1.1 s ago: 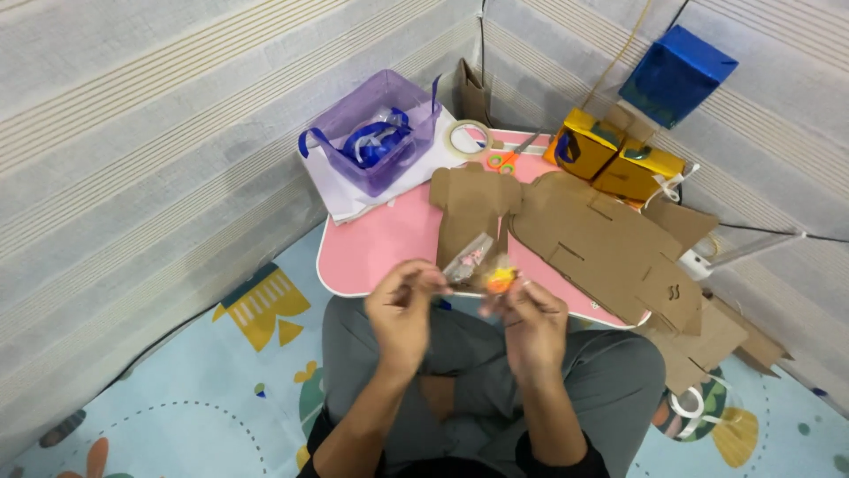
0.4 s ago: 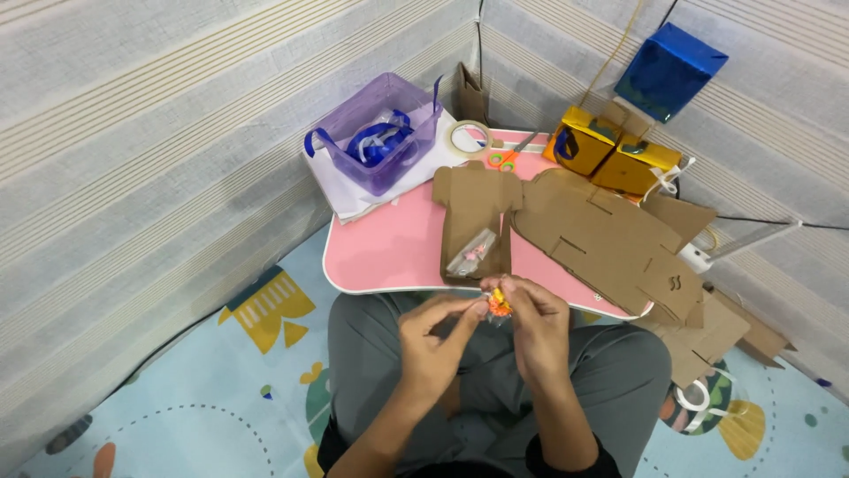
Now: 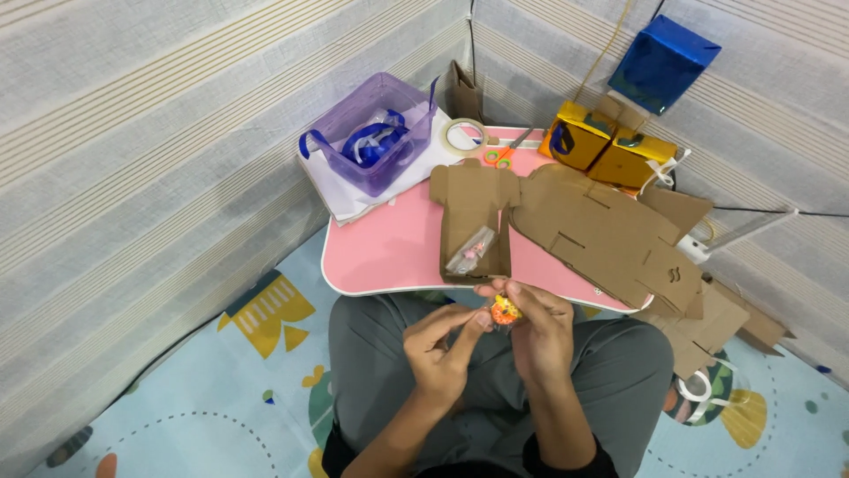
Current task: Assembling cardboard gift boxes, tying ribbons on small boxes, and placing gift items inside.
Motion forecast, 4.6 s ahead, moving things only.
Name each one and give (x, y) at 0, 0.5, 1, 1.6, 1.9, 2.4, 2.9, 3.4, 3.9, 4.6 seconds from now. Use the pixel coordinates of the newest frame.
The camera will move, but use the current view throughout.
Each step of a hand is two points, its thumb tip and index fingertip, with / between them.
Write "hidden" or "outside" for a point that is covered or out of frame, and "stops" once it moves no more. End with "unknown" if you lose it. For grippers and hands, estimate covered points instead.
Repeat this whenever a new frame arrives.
orange and yellow charm in clear bag: (504, 311) (479, 286) (488, 274) (482, 267) (469, 261) (486, 243) (480, 269) stops
pink trinket in clear bag: (470, 251) (470, 251) (470, 251) (470, 251) (470, 251) (474, 247) (479, 244) (466, 221) (473, 245) (475, 252)
left hand: (487, 321)/(488, 313) (459, 299)/(460, 291) (495, 296)/(496, 297) (472, 258)/(473, 243) (467, 249)/(467, 255) (483, 238)/(481, 236) (469, 254)/(466, 253) (463, 231)/(465, 226) (464, 246)/(471, 225) (472, 239)/(482, 223)
right hand: (518, 289)/(498, 279) (522, 286)/(503, 277) (519, 274)/(513, 267) (503, 262)/(500, 258) (468, 277)/(475, 259) (505, 265)/(508, 250) (500, 270)/(503, 256) stops

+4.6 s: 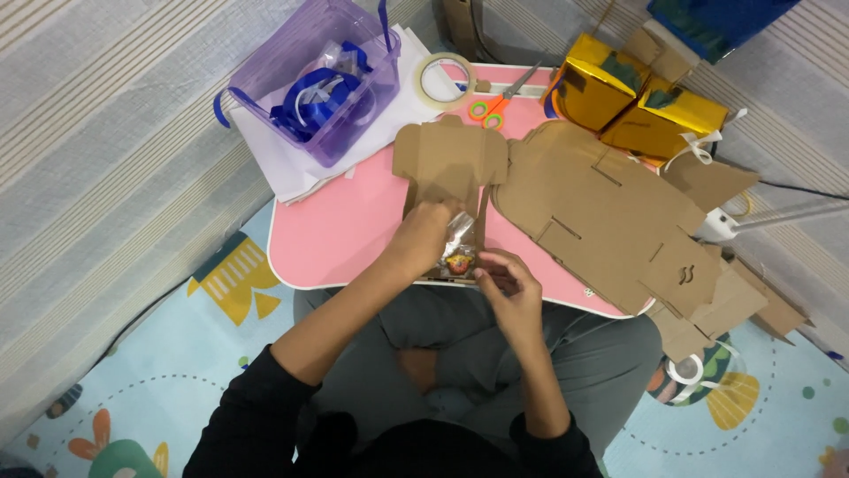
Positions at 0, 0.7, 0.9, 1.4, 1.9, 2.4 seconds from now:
left hand: (446, 232)/(461, 209) (434, 226)/(454, 208) (395, 213)/(417, 183) (412, 299)/(404, 196) (409, 290)/(406, 205) (410, 286)/(413, 200)
right hand: (475, 272)/(480, 254) (492, 261)/(494, 240) (503, 252)/(504, 230) (477, 293)/(501, 183) (471, 298)/(471, 204) (477, 294)/(480, 209)

